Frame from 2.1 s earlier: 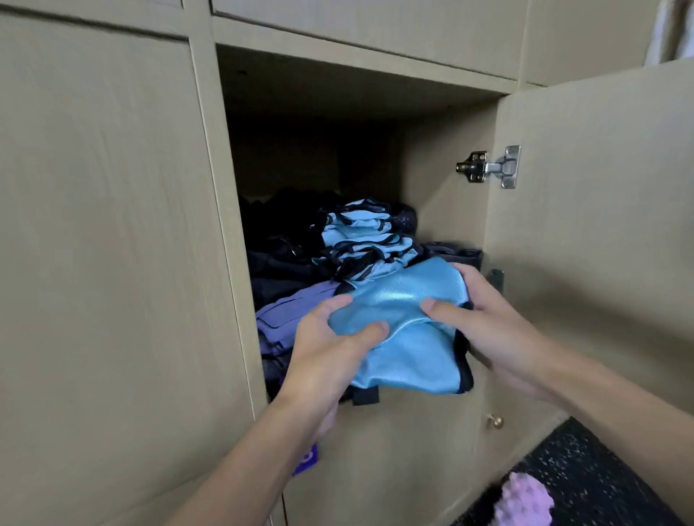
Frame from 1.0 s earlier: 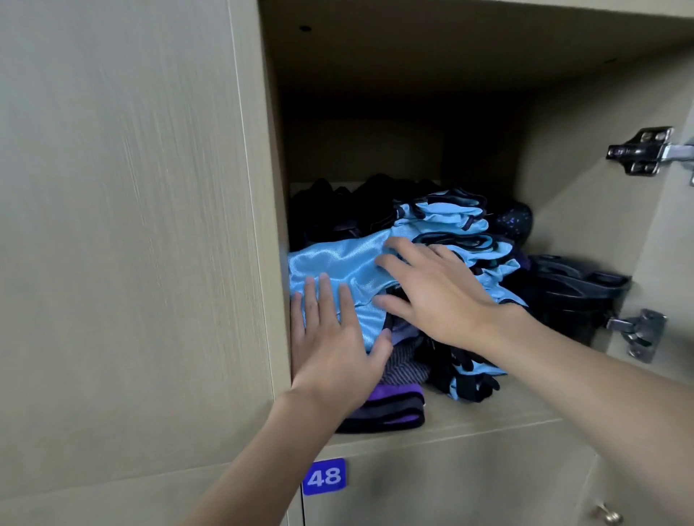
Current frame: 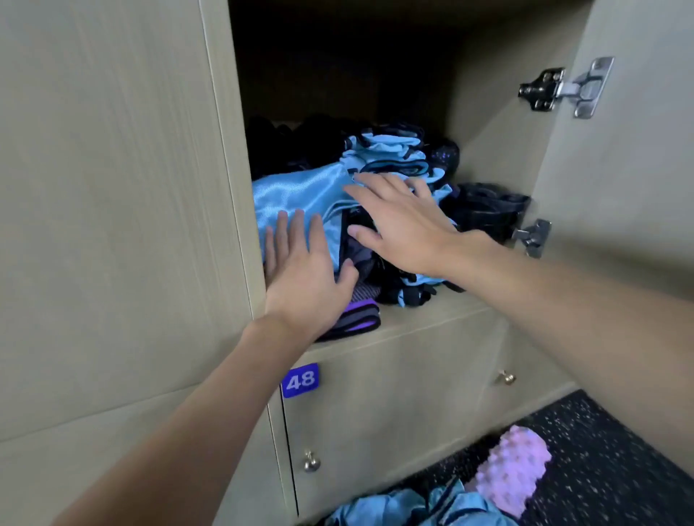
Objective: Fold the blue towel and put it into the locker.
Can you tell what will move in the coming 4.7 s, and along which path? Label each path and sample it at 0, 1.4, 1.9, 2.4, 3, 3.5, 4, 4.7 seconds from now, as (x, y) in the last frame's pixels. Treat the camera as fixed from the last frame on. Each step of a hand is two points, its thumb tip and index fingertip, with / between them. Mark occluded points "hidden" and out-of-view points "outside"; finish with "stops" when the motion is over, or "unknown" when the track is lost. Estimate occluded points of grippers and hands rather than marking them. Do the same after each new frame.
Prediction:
left hand: (346, 256)/(312, 215) outside outside outside (429, 481)/(407, 513) outside outside outside/(539, 523)
right hand: (349, 224)/(346, 181) outside outside outside/(498, 522) (583, 514)/outside outside outside outside

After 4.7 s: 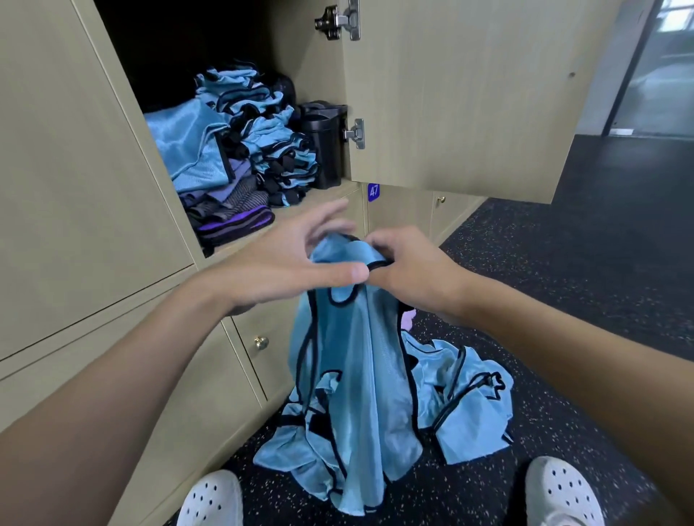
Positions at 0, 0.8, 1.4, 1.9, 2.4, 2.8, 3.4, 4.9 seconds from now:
light blue bib with black trim: (356, 363) (335, 340) (361, 358) (330, 340) (378, 365) (333, 371) (353, 367) (359, 386)
left hand: (369, 278)/(353, 209) (289, 201)/(299, 205) (305, 222)/(310, 226) (267, 218)/(267, 211) (319, 249)/(328, 234) (340, 279)/(333, 217) (329, 261)/(330, 267) (334, 237)/(337, 225)
right hand: (361, 273)/(364, 273) (358, 265)/(369, 261) (354, 276)/(364, 282) (356, 279)/(360, 269) (359, 281)/(370, 288) (366, 276)/(379, 281) (387, 244)/(387, 204) (353, 260)/(388, 256)

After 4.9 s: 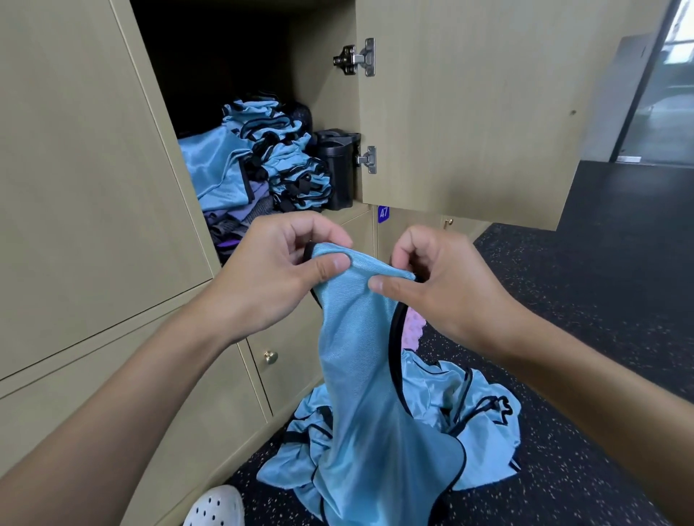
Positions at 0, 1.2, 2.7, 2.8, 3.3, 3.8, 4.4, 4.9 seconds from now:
light blue bib with black trim: (369, 401) (372, 409) (367, 387) (369, 391) (365, 386) (367, 399) (349, 387) (339, 383)
left hand: (349, 259)/(353, 250) (337, 224)/(325, 241) (320, 286)/(315, 286) (300, 279)/(295, 278) (342, 313)/(336, 316) (373, 318)/(371, 325) (351, 304)/(341, 311) (355, 309)/(346, 316)
right hand: (365, 281)/(399, 278) (357, 303)/(359, 295) (372, 321)/(377, 329) (380, 317)/(387, 326) (378, 306)/(381, 311) (384, 307)/(379, 297) (409, 279)/(407, 282) (414, 276)/(406, 276)

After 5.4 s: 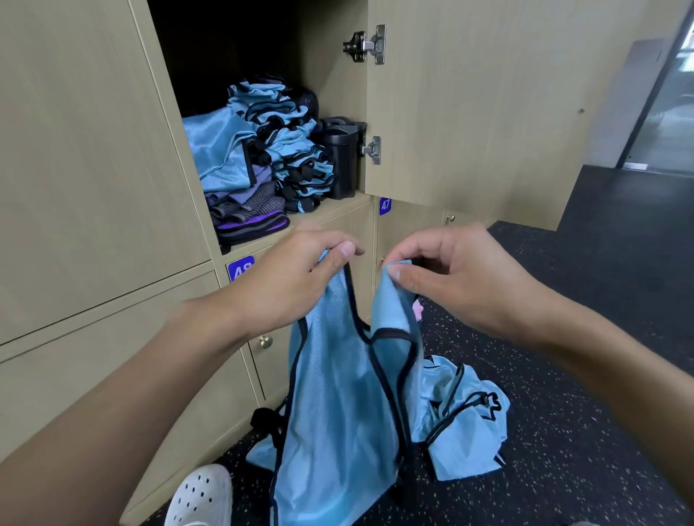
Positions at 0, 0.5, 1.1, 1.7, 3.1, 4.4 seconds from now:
light blue bib with black trim: (342, 396) (346, 382) (407, 353) (368, 358) (359, 342) (349, 337)
left hand: (349, 244)/(368, 252) (365, 230)/(364, 224) (394, 286)/(357, 275) (338, 212)/(331, 208) (334, 214)/(293, 159) (332, 227)/(327, 201)
right hand: (384, 269)/(382, 278) (357, 270)/(355, 281) (388, 221)/(393, 232) (396, 223)/(417, 236) (388, 276)/(414, 175) (397, 254)/(433, 165)

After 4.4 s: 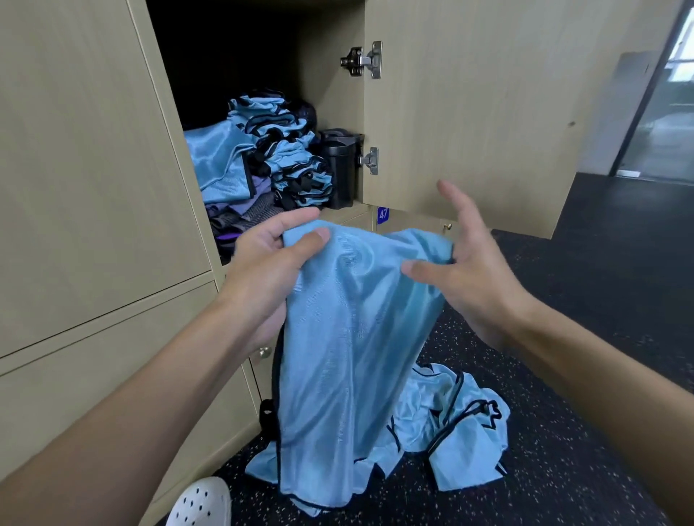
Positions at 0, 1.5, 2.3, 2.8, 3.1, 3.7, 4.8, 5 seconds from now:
light blue bib with black trim: (349, 347) (395, 344) (370, 355) (379, 337) (382, 350) (388, 333) (392, 309) (377, 294)
left hand: (332, 239)/(327, 213) (362, 304)/(329, 228) (342, 293)/(337, 283) (343, 270)/(328, 284) (402, 305)/(357, 230) (363, 235)/(343, 250) (389, 293)/(353, 219) (374, 261)/(332, 208)
right hand: (396, 265)/(430, 179) (420, 242)/(439, 201) (414, 274)/(420, 276) (400, 281)/(421, 296) (392, 255)/(368, 273) (372, 284)/(402, 218) (397, 259)/(426, 194) (390, 310)/(385, 218)

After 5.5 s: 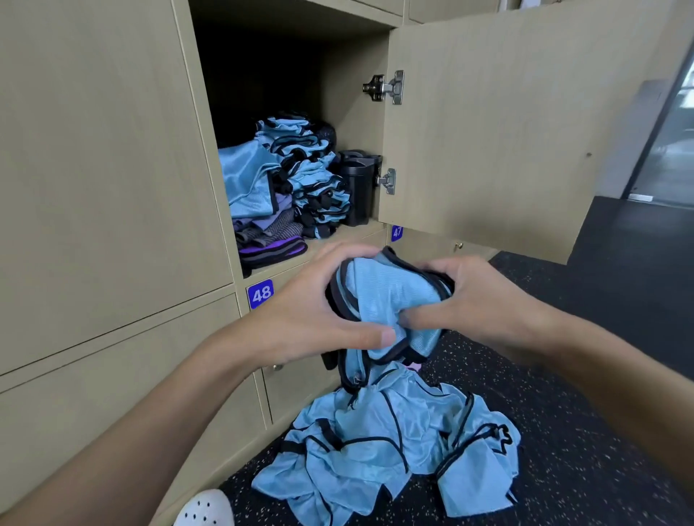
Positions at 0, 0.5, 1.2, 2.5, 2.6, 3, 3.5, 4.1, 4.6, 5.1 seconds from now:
light blue bib with black trim: (385, 306) (345, 195) (307, 76) (295, 111) (299, 109) (315, 145) stops
light blue bib with black trim: (478, 458) (478, 458) (478, 458) (478, 458) (478, 458) (478, 458) (478, 458) (478, 458) (490, 398) (498, 391)
left hand: (404, 338)/(393, 246) (338, 204)/(320, 184) (300, 79)/(275, 55) (286, 131)/(268, 106) (293, 133)/(276, 110) (357, 231)/(355, 229) (379, 420)/(375, 413) (397, 460)/(395, 450) (459, 444)/(448, 410) (456, 322)/(457, 325)
right hand: (400, 324)/(387, 290) (353, 216)/(359, 167) (307, 77)/(308, 57) (297, 136)/(296, 110) (302, 137)/(301, 112) (369, 244)/(366, 230) (420, 420)/(415, 409) (456, 471)/(444, 441) (466, 427)/(458, 427) (465, 315)/(472, 323)

